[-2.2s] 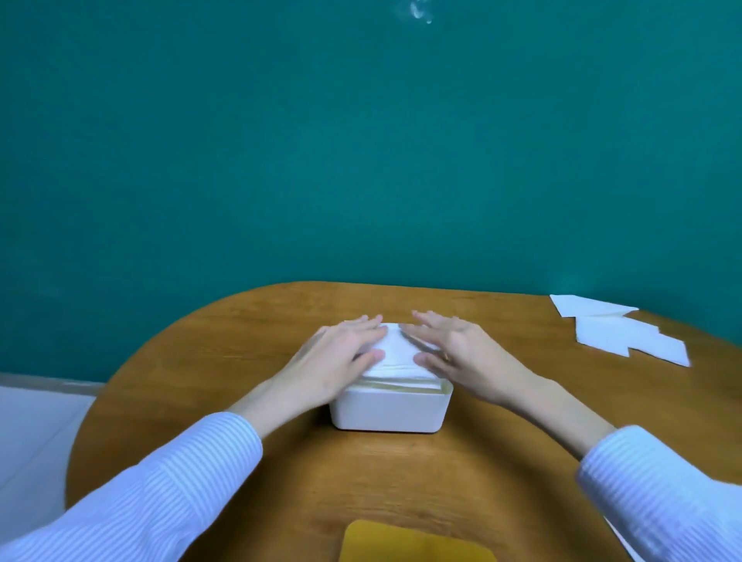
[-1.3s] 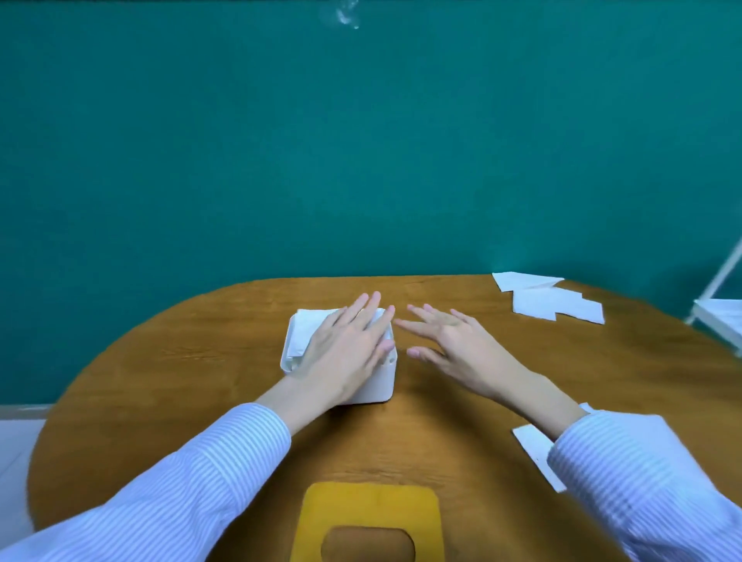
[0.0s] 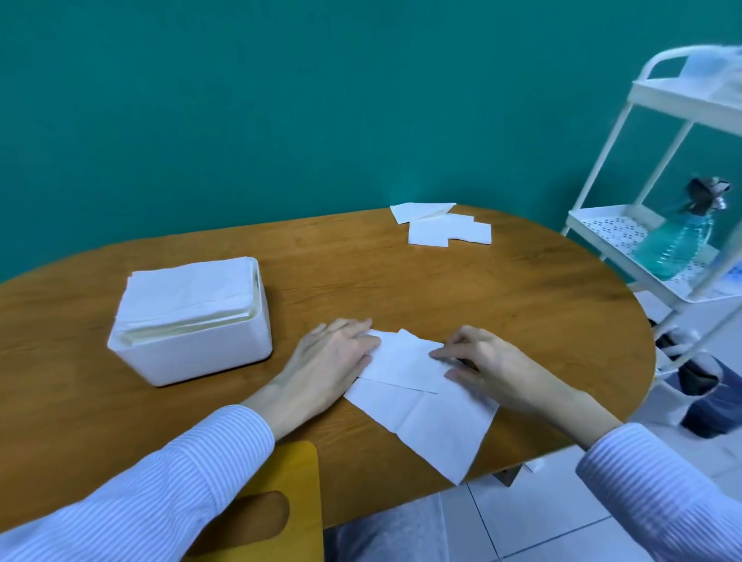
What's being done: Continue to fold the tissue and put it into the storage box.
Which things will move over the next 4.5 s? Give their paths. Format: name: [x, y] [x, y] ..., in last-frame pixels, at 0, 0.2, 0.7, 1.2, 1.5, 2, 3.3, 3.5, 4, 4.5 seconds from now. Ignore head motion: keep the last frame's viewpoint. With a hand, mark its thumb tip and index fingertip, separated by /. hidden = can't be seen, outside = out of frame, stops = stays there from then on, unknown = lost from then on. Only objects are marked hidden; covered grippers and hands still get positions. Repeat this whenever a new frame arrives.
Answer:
white tissue: [420, 397] [425, 417] [412, 406] [410, 397] [411, 390] [416, 399] [452, 391] [455, 397] [442, 376] [226, 278]
left hand: [369, 350]/[377, 347] [409, 402]/[395, 392] [379, 387]/[373, 391] [380, 348]/[374, 356] [372, 335]/[363, 348] [400, 335]/[399, 347] [432, 347]/[436, 340] [439, 362]/[443, 353] [406, 346]/[411, 331] [153, 252]/[147, 212]
right hand: [447, 371]/[430, 351] [450, 376]/[438, 363] [447, 376]/[451, 382] [465, 384]/[472, 384] [464, 366]/[468, 378] [458, 404]/[455, 406] [500, 373]/[499, 371] [488, 389]/[493, 381] [478, 360]/[484, 351] [259, 237]/[259, 223]

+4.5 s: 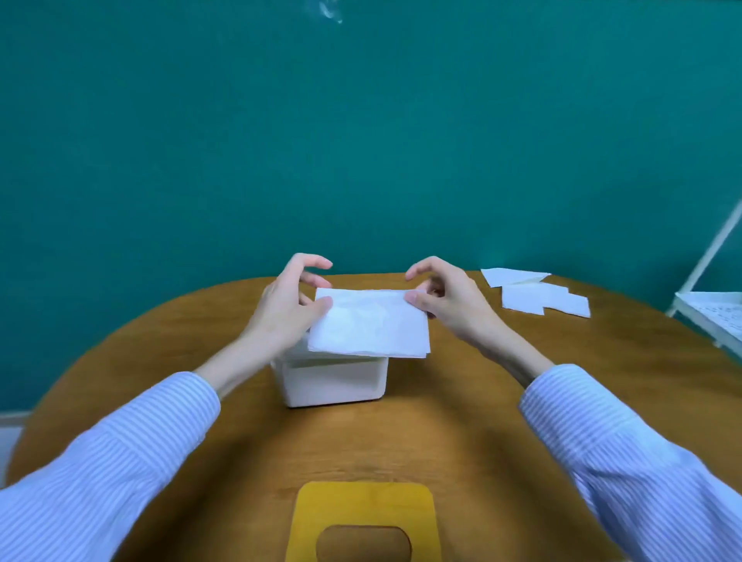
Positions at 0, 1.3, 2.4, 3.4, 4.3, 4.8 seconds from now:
white tissue: [370, 323] [339, 331] [325, 329] stops
white tissue: [512, 277] [512, 277] [512, 277] [504, 317] [498, 387] [534, 382]
white tissue: [563, 301] [563, 301] [563, 301] [585, 338] [597, 437] [644, 420]
left hand: [327, 297]/[329, 266] [326, 331]/[330, 304] [522, 329]/[510, 303] [532, 359]/[526, 340] [495, 403]/[483, 408] [514, 373]/[517, 375]
right hand: [407, 294]/[408, 283] [354, 341]/[342, 315] [549, 340]/[549, 320] [546, 358]/[536, 342] [546, 395]/[527, 370] [577, 373]/[569, 373]

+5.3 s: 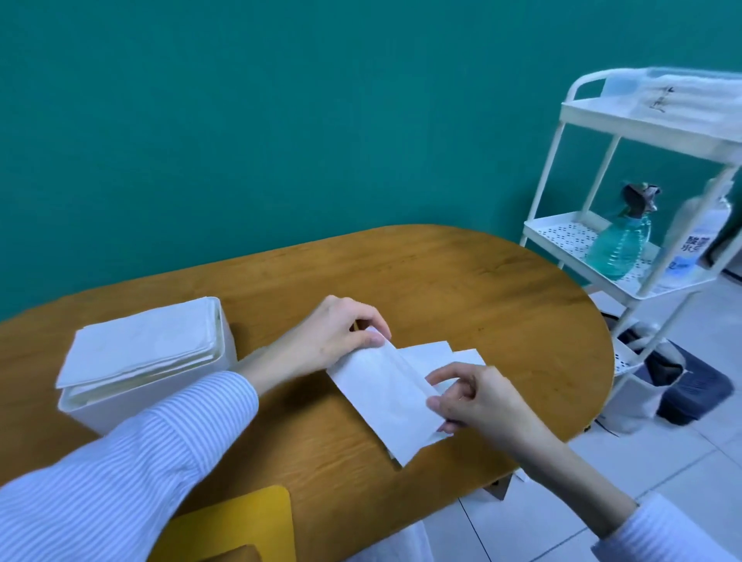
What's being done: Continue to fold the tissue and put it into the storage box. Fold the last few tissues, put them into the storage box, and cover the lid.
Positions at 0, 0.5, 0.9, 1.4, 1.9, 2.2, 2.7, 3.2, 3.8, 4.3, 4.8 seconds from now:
white tissue: [388, 396] [419, 414] [410, 407] [416, 426] [420, 438] [422, 420] [195, 324] [146, 334] [149, 346] [148, 336] [132, 343]
left hand: [380, 334]/[386, 339] [400, 370]/[402, 369] [405, 352]/[410, 349] [406, 377]/[411, 367] [401, 394]/[398, 389] [388, 377]/[388, 382] [118, 289]/[132, 286] [85, 313]/[96, 303] [133, 358]/[146, 324] [140, 343]/[147, 314] [362, 370]/[360, 333]
right hand: [430, 402]/[429, 388] [461, 407]/[459, 389] [447, 409]/[452, 388] [455, 409]/[457, 393] [456, 417]/[459, 417] [452, 390]/[449, 383] [234, 276]/[228, 262] [186, 299]/[175, 285] [177, 347]/[165, 328] [171, 339]/[161, 318] [384, 341]/[358, 314]

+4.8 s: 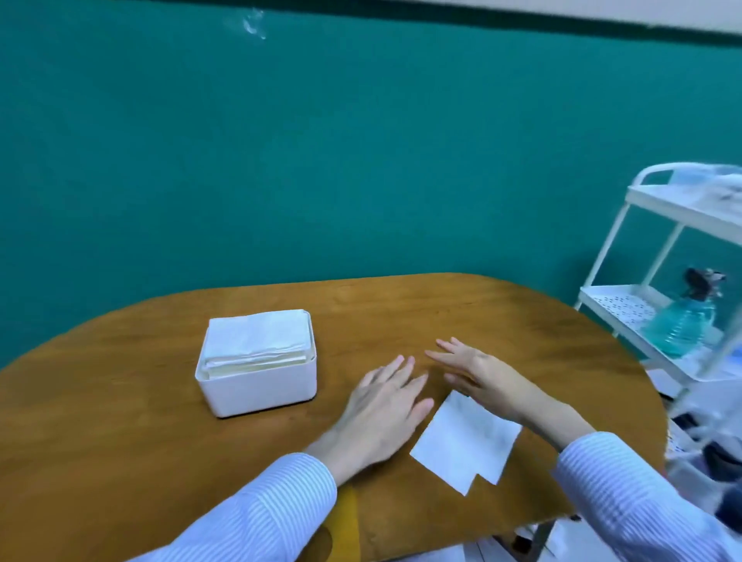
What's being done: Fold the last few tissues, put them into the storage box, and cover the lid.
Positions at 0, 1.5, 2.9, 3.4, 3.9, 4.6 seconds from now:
white tissue: [466, 442] [461, 425] [458, 442] [306, 327] [250, 333] [254, 341]
left hand: [428, 395]/[426, 364] [428, 395]/[429, 372] [419, 419]/[434, 419] [266, 298]/[287, 296] [200, 304]/[224, 290] [250, 346]/[252, 322]
right hand: [446, 375]/[426, 348] [476, 394]/[474, 385] [477, 418]/[471, 412] [340, 298]/[331, 305] [282, 312]/[277, 292] [268, 345]/[267, 328]

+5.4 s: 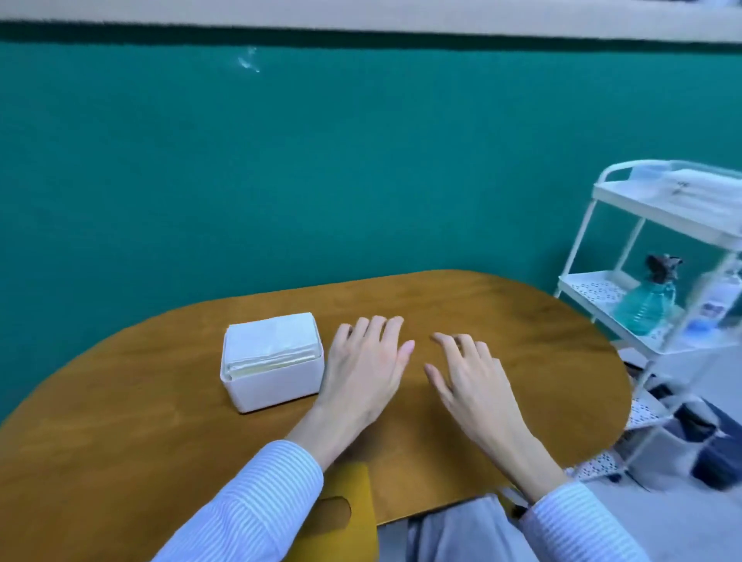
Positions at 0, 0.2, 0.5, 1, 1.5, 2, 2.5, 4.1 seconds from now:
white tissue: [707, 183] [707, 183] [707, 183] [707, 183] [707, 183] [709, 188] [710, 182] [503, 126]
left hand: [408, 341]/[395, 325] [440, 320]/[426, 307] unknown
right hand: [428, 367]/[437, 340] [442, 345]/[448, 324] unknown

